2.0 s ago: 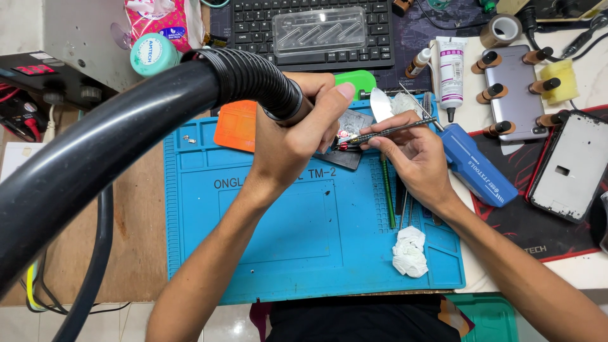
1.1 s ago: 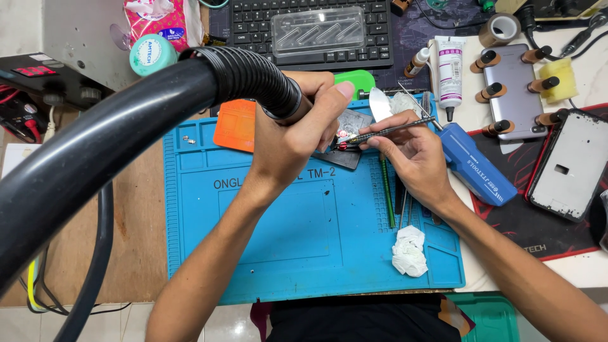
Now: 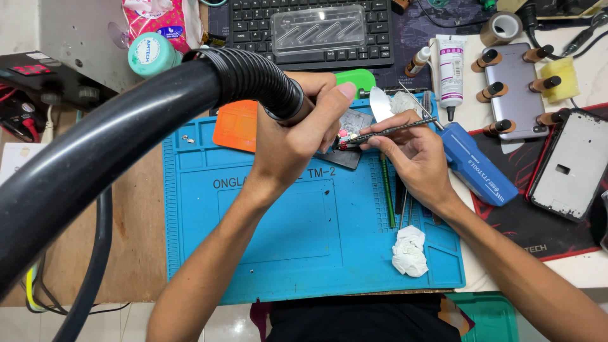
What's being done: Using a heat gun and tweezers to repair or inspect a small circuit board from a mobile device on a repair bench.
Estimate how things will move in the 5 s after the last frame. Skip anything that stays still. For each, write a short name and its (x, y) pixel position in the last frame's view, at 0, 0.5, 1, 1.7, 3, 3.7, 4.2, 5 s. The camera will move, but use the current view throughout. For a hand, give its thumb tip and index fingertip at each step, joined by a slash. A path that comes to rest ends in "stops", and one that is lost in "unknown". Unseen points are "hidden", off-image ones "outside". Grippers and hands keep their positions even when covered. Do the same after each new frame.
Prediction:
thin dark metal tweezers: (389, 131) (388, 131) (389, 131) (388, 130) (389, 129) (396, 127) (416, 134) (419, 136)
right hand: (372, 137)/(370, 128) (373, 137)/(371, 128) (372, 138)/(371, 127) (373, 138)/(372, 126) (376, 137)/(375, 124) (381, 134)/(384, 124) (397, 130)/(405, 126) (400, 129)/(409, 126)

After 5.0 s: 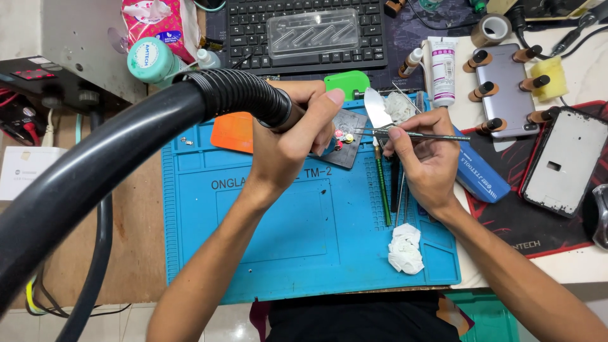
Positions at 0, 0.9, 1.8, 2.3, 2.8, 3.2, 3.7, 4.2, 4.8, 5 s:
thin dark metal tweezers: (411, 135) (412, 134) (389, 150) (378, 166) stops
left hand: (344, 93)/(317, 144) (344, 88)/(320, 141) (337, 88)/(316, 141) (337, 83)/(317, 137) (336, 83)/(316, 137) stops
right hand: (393, 128)/(402, 125) (395, 127)/(404, 124) (373, 149)/(378, 138) (360, 161)/(363, 156) stops

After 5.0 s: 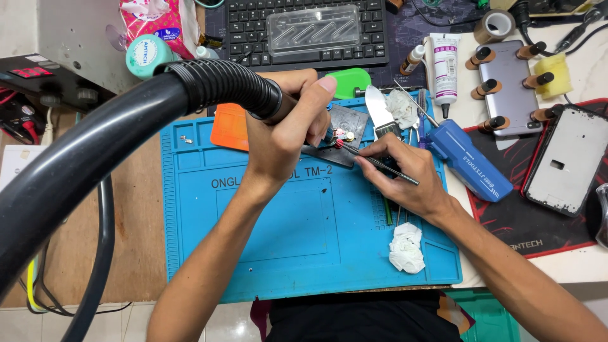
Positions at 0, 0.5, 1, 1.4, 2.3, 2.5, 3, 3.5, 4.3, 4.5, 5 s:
black hot air gun with hose: (270, 102) (264, 102) (260, 103) (263, 102) (257, 97) (260, 97) (249, 98) (255, 98) (262, 101) (257, 99) (263, 102)
thin dark metal tweezers: (379, 163) (379, 163) (383, 160) (413, 126) (390, 117) (387, 118) stops
left hand: (333, 78)/(315, 132) (328, 78)/(310, 135) (325, 78)/(308, 135) (326, 79)/(309, 133) (322, 70)/(305, 128) (323, 74)/(308, 130) (313, 72)/(300, 130) (317, 72)/(306, 129) (325, 74)/(310, 129) (321, 73)/(307, 129) (326, 77)/(309, 132)
right hand: (361, 158)/(362, 152) (361, 157)/(362, 151) (367, 155)/(368, 147) (386, 127)/(388, 110) (372, 127)/(371, 113) (371, 128)/(371, 114) (369, 130)/(367, 117) stops

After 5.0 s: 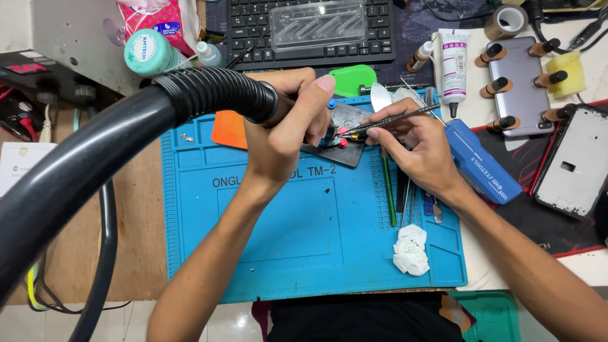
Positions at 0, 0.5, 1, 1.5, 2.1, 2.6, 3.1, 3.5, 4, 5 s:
black hot air gun with hose: (266, 104) (263, 108) (255, 108) (255, 106) (247, 107) (225, 112) (223, 113) (219, 112) (222, 109) (239, 107)
left hand: (333, 77)/(314, 135) (330, 81)/(312, 140) (323, 79)/(306, 140) (323, 78)/(308, 139) (319, 79)/(299, 139) (296, 80)/(284, 142) (295, 82)/(283, 143) (292, 82)/(276, 138) (294, 79)/(282, 133) (310, 81)/(293, 136)

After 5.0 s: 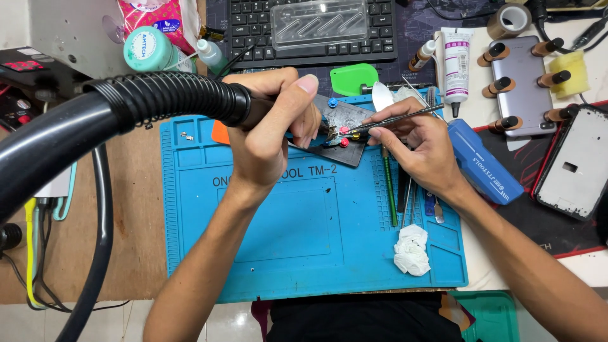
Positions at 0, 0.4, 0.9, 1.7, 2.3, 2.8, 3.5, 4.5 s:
black hot air gun with hose: (241, 106) (235, 107) (244, 108) (252, 112) (254, 114) (254, 111) (259, 111) (257, 106)
left hand: (314, 80)/(295, 136) (310, 81)/(292, 137) (316, 81)/(297, 135) (322, 85)/(299, 139) (324, 83)/(301, 137) (325, 83)/(303, 139) (329, 84)/(306, 139) (330, 80)/(309, 135)

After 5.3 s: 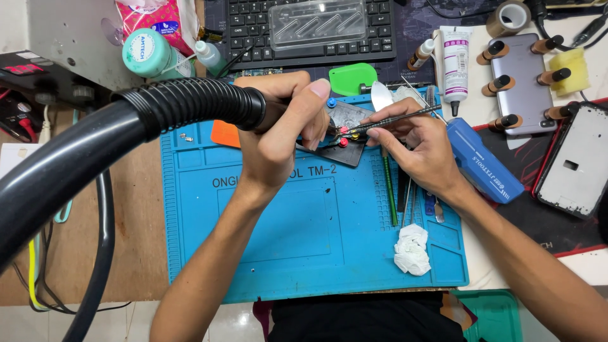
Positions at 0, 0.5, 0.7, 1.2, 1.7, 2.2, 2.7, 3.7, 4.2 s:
black hot air gun with hose: (256, 109) (254, 109) (252, 109) (251, 110) (250, 110) (251, 110) (251, 110) (275, 109) (271, 110)
thin dark metal tweezers: (389, 121) (389, 120) (389, 121) (389, 121) (390, 121) (390, 121) (394, 120) (411, 121) (412, 118)
left hand: (327, 83)/(304, 137) (325, 83)/(305, 137) (324, 82)/(304, 137) (324, 84)/(304, 138) (321, 84)/(301, 138) (323, 83)/(303, 138) (322, 82)/(302, 137) (345, 82)/(318, 137) (344, 83)/(320, 139)
right hand: (372, 130)/(370, 125) (372, 130)/(370, 124) (373, 130)/(371, 125) (373, 131)/(369, 127) (373, 131)/(371, 126) (373, 130)/(370, 126) (375, 130)/(373, 123) (389, 129)/(386, 124) (391, 127)/(388, 120)

